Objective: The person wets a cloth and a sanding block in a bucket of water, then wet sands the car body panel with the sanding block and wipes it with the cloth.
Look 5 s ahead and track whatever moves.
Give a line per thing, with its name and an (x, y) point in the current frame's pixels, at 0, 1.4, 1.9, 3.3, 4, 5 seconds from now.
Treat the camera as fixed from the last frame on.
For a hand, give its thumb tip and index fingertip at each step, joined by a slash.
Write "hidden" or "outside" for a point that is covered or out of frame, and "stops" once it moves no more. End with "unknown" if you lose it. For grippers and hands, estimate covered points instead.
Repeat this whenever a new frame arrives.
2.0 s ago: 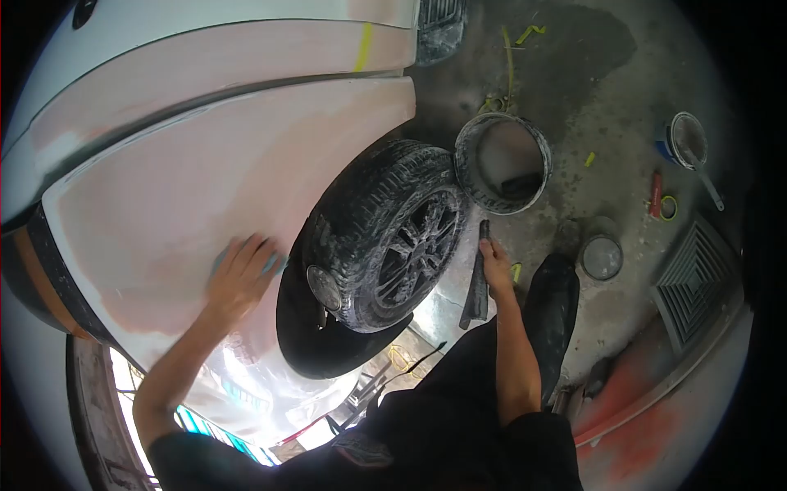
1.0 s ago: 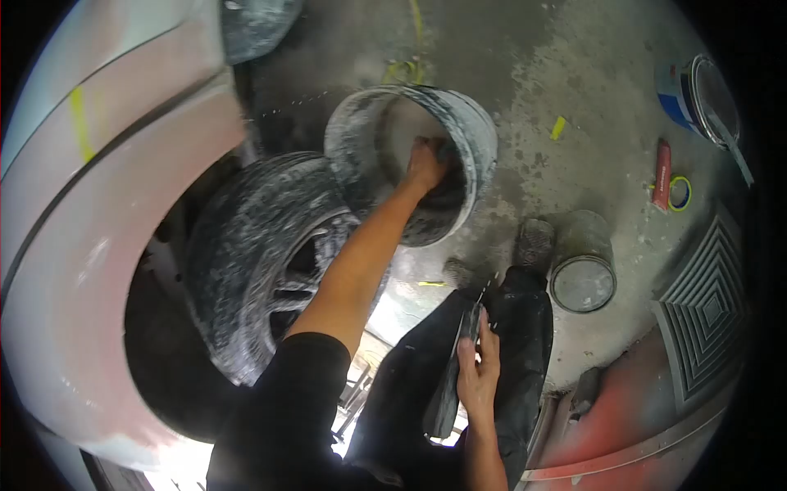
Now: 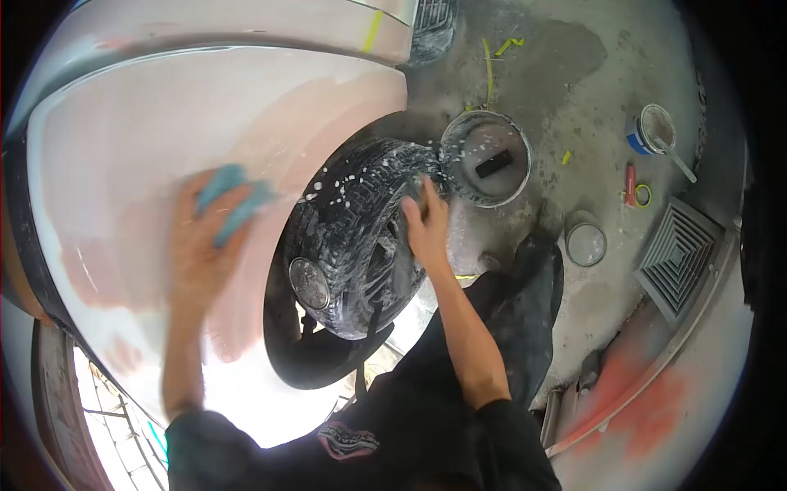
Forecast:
blue cloth: (231, 200) (66, 144) (65, 148) (65, 145) (65, 144) (71, 138)
sanding block wrapped in sandpaper: (411, 239) (332, 151) (329, 153) (303, 171) (382, 122) (378, 120)
left hand: (247, 217)/(246, 185) (61, 158)/(64, 130) (57, 159)/(58, 133) (59, 157)/(60, 131) (57, 153)/(60, 129) (64, 148)/(67, 121)
right hand: (408, 202)/(426, 178) (320, 149)/(345, 111) (313, 152)/(338, 114) (295, 177)/(310, 134) (375, 104)/(394, 89) (372, 99)/(395, 84)

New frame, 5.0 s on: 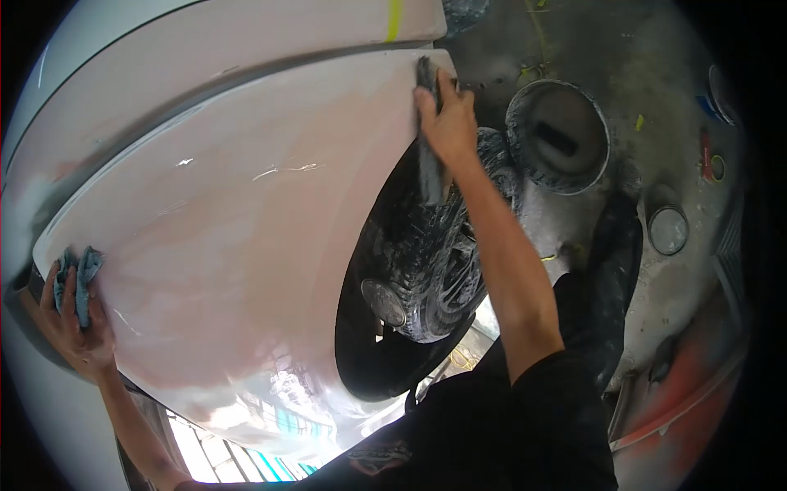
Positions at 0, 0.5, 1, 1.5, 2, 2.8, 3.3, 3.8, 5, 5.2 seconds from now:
sanding block wrapped in sandpaper: (429, 129) (423, 137) (428, 146) (408, 164) (381, 187) (434, 122) (332, 316) (324, 308) (449, 123) (369, 197)
right hand: (415, 104)/(439, 77) (406, 104)/(433, 72) (418, 111)/(442, 85) (390, 146)/(414, 107) (364, 188)/(374, 138) (418, 86)/(441, 71) (337, 330)/(316, 306) (333, 321)/(316, 294) (437, 85)/(455, 74) (362, 203)/(374, 151)

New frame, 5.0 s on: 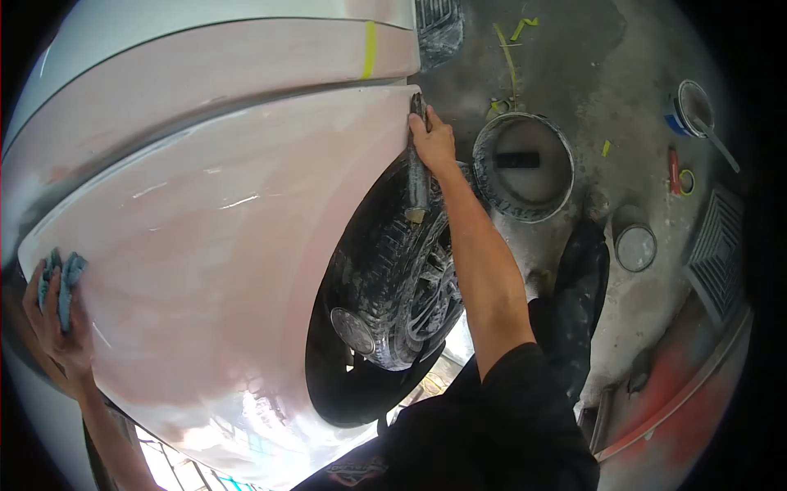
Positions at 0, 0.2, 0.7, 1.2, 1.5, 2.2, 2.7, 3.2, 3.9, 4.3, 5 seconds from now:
sanding block wrapped in sandpaper: (417, 157) (339, 227) (352, 213) (379, 174) (387, 179) (408, 173) (423, 163) (407, 169) (391, 185) (408, 163) (390, 175)
right hand: (408, 120)/(425, 109) (333, 232)/(346, 184) (346, 212)/(362, 160) (363, 170)/(383, 131) (368, 178)/(386, 142) (398, 146)/(419, 123) (418, 130)/(432, 116) (400, 134)/(421, 118) (379, 157)/(404, 129) (395, 129)/(419, 113) (374, 145)/(397, 117)

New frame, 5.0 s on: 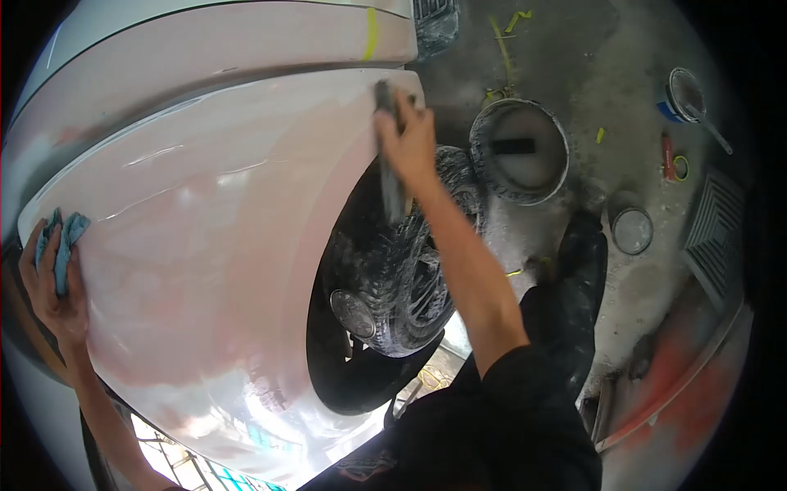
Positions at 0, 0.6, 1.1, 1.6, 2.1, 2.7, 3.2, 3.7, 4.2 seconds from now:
blue cloth: (61, 243) (67, 253) (63, 246) (284, 237) (490, 111) (479, 157) (501, 206) (511, 189) (514, 169)
sanding block wrapped in sandpaper: (390, 150) (450, 161) (480, 243) (558, 196) (593, 154) (504, 157) (527, 208) (529, 192) (530, 170)
left hand: (58, 251)/(51, 225) (59, 263)/(53, 241) (66, 258)/(49, 233) (301, 263)/(305, 240) (495, 126)/(490, 115) (513, 171)/(492, 126) (517, 174)/(496, 167) (526, 160)/(515, 164) (526, 144)/(521, 152)
right hand: (374, 121)/(395, 96) (438, 127)/(439, 133) (461, 190)/(454, 201) (538, 133)/(537, 157) (578, 115)/(566, 130) (519, 183)/(523, 173) (545, 182)/(521, 190) (534, 156)/(526, 168) (526, 138)/(526, 156)

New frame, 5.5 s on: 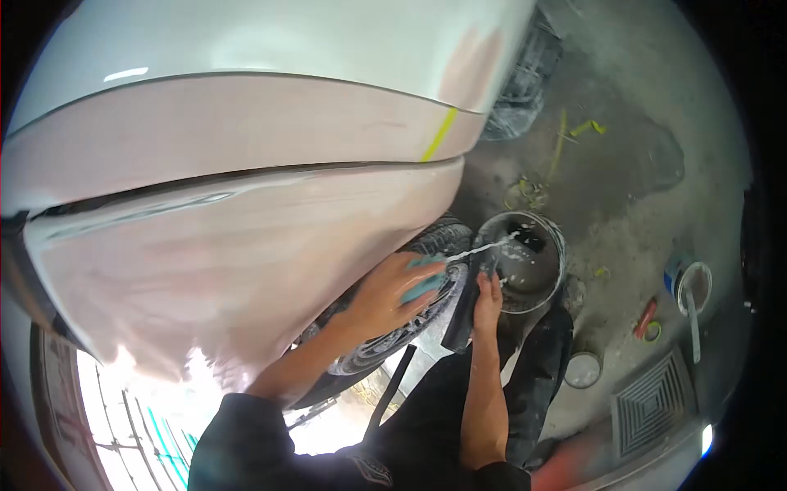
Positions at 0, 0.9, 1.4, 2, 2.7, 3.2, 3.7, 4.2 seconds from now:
blue cloth: (424, 277) (147, 325) (128, 323) stops
sanding block wrapped in sandpaper: (469, 304) (420, 266) (393, 267) (416, 248) (395, 258) (420, 237) (440, 224) (443, 224)
left hand: (433, 294)/(439, 272) (158, 327)/(155, 329) (135, 335)/(125, 313) (136, 325)/(124, 309) (137, 333)/(121, 314) stops
right hand: (484, 274)/(490, 266) (415, 253)/(443, 234) (375, 267)/(410, 243) (402, 241)/(438, 221) (387, 256)/(420, 232) (410, 234)/(439, 215) (450, 195)/(464, 189) (453, 194)/(468, 185)

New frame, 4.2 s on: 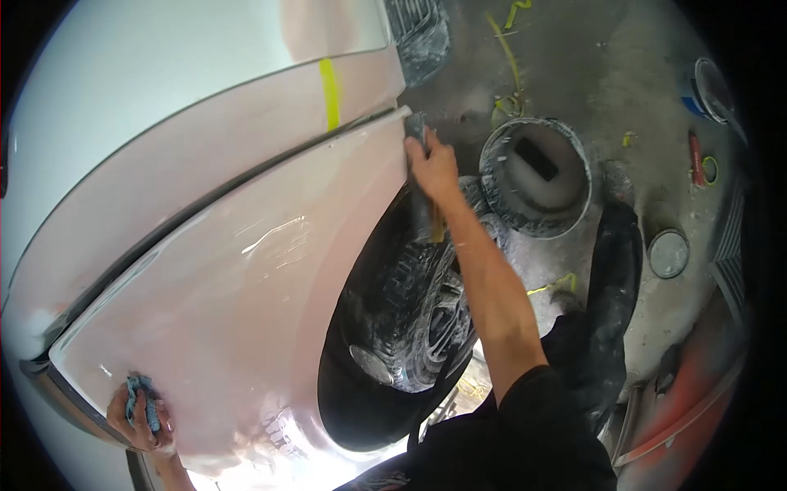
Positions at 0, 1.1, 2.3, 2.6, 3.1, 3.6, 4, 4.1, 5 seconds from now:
sanding block wrapped in sandpaper: (423, 178) (383, 215) (425, 175) (394, 178) (405, 178) (420, 182) (405, 189) (426, 180) (427, 180)
right hand: (409, 142)/(425, 126) (371, 226)/(389, 182) (411, 138)/(425, 123) (382, 183)/(402, 149) (392, 169)/(413, 140) (408, 155)/(425, 137) (394, 188)/(416, 160) (417, 144)/(423, 143) (421, 139)/(426, 139)

